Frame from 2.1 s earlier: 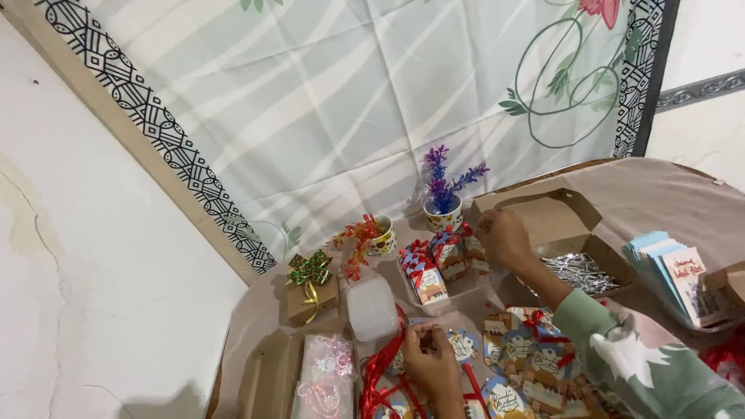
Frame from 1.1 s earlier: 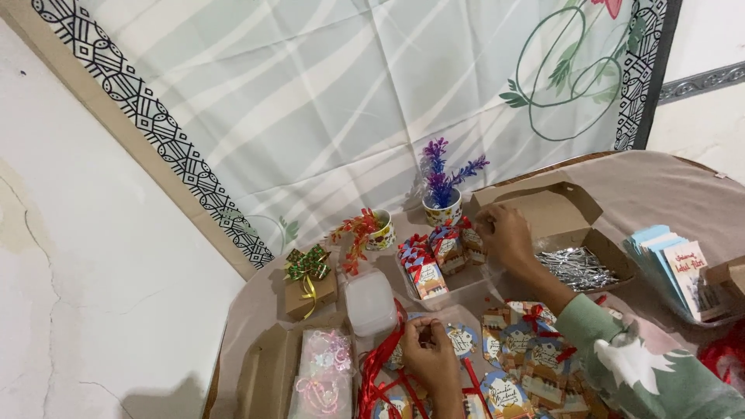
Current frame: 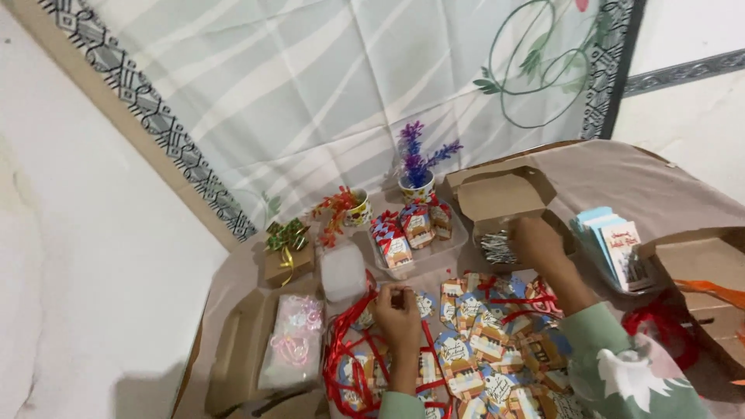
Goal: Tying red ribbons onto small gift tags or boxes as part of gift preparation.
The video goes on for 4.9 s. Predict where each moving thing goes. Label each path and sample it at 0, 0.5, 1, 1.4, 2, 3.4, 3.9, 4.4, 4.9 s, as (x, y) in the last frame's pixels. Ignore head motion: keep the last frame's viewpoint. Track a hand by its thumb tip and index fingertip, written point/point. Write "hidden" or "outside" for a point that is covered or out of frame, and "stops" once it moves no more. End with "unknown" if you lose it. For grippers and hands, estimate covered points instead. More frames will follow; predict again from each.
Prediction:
silver twist tie: hidden hidden hidden hidden (467, 275) (432, 294) hidden hidden hidden
left hand: (410, 292)/(408, 291) (429, 307)/(427, 298) (460, 367)/(451, 338) (386, 329)/(374, 308) (367, 322)/(357, 306) outside/(500, 418) (414, 336)/(402, 327) (530, 332)/(517, 299) (653, 410)/(649, 391)
right hand: (518, 242)/(515, 243) (522, 238)/(520, 235) (517, 248)/(512, 235) (484, 276)/(475, 262) (478, 274)/(468, 263) (448, 365)/(435, 346) (431, 404)/(437, 400) outside outside

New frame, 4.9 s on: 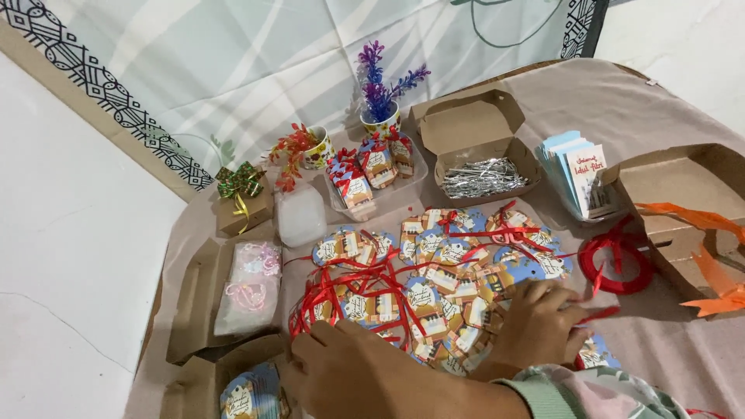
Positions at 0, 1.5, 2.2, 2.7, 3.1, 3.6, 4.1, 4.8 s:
short red ribbon: hidden (365, 232) (349, 212) (355, 217) (358, 206) (354, 203) (362, 221) (355, 209)
left hand: (590, 330)/(589, 312) (354, 238)/(367, 237) (332, 231)/(335, 226) (343, 223)/(347, 214) (348, 212)/(357, 212) (342, 210)/(327, 215) (353, 225)/(363, 225) (344, 219)/(351, 213)
right hand: (309, 381)/(295, 363) (372, 235)/(361, 224) (392, 208)/(382, 204) (368, 209)/(366, 216) (372, 209)/(370, 202) (376, 206)/(372, 203) (374, 218)/(370, 211) (376, 210)/(373, 205)

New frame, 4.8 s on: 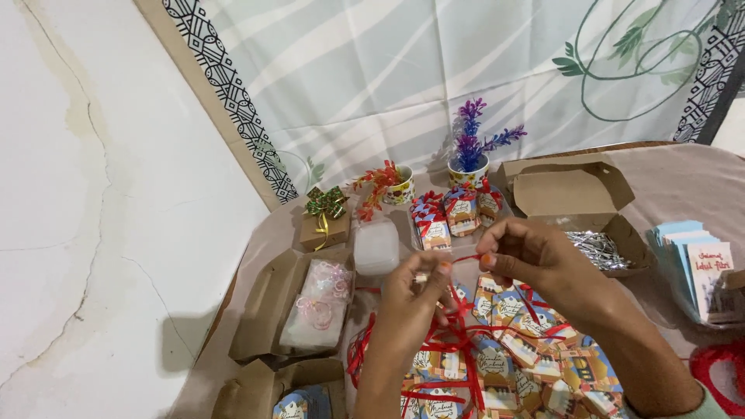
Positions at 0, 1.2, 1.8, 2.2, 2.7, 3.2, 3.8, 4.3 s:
short red ribbon: (461, 261) (460, 277) (462, 273) (452, 269) (452, 256) (448, 259) stops
left hand: (450, 269)/(452, 262) (436, 256)/(456, 263) (421, 250)/(428, 265) (421, 250)/(440, 257) (441, 264)/(441, 262) (433, 261)/(435, 258) (435, 263)/(432, 263) (440, 265)/(431, 260)
right hand: (484, 267)/(480, 261) (489, 295)/(487, 297) (481, 269)/(487, 277) (481, 259)/(478, 257) (473, 264)/(469, 255) (463, 268)/(458, 259) (461, 267)/(455, 258) (457, 269)/(452, 258)

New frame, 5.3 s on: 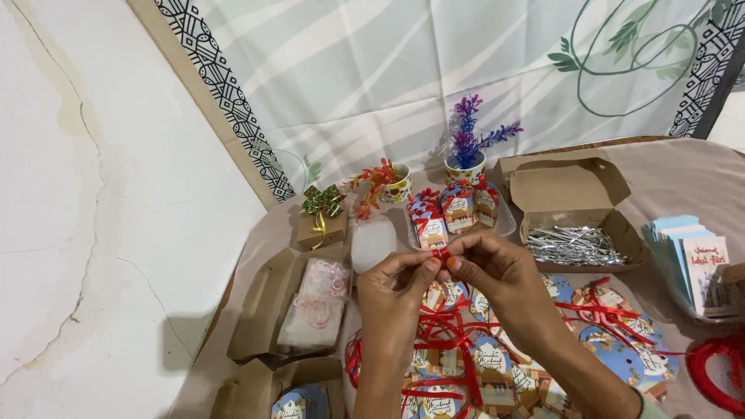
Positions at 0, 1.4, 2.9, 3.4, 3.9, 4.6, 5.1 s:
short red ribbon: (440, 257) (445, 267) (447, 278) stops
left hand: (439, 267)/(434, 255) (437, 268)/(431, 257) (446, 284)/(439, 273) (432, 277)/(431, 266) (438, 280)/(431, 268) (440, 281)/(435, 269) (430, 277)/(427, 266)
right hand: (450, 269)/(445, 259) (449, 269)/(440, 264) (452, 281)/(450, 278) stops

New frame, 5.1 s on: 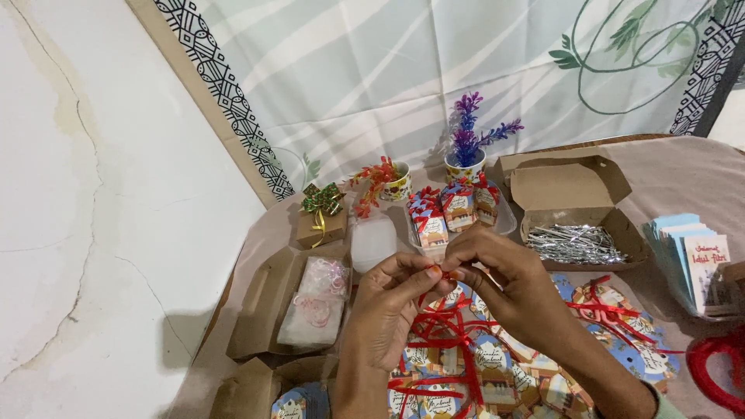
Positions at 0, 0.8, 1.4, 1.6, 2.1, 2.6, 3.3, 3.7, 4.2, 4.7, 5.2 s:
left hand: (430, 276)/(427, 264) (445, 277)/(439, 270) (443, 276)/(440, 270) (441, 278)/(439, 270) (435, 276)/(434, 267) (440, 274)/(439, 265) (442, 278)/(441, 269) (443, 279)/(444, 272) stops
right hand: (450, 280)/(451, 277) (451, 280)/(451, 273) (449, 276)/(450, 272) (450, 275)/(447, 272) (455, 267)/(443, 270) (460, 268)/(450, 264) (454, 276)/(451, 268) (458, 276)/(457, 271) (461, 279)/(460, 272) (460, 278)/(458, 271) (465, 272)/(460, 259)

